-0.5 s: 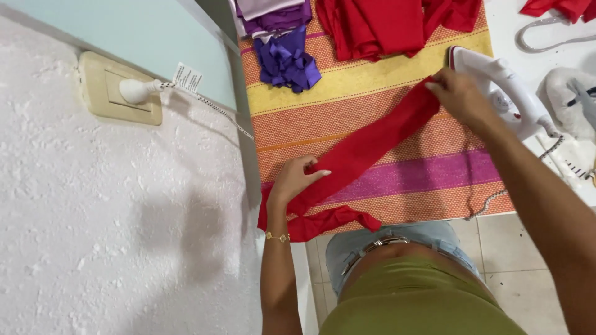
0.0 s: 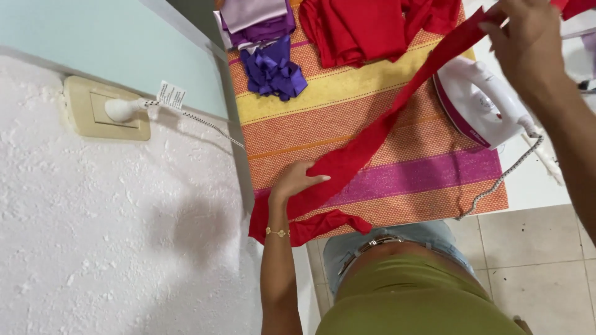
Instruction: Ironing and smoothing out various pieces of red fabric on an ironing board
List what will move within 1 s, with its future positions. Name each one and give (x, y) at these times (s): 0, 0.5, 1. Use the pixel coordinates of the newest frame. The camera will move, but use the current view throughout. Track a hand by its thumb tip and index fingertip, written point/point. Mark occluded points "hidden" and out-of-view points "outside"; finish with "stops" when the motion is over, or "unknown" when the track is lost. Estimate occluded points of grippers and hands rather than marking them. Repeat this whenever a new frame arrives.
long red fabric strip: (348, 162) (335, 165) (365, 147)
left hand: (331, 178)/(317, 182) (292, 173)/(293, 177) (326, 122)/(320, 122)
right hand: (484, 29)/(488, 18) (492, 115)/(495, 115) (536, 213)/(541, 212)

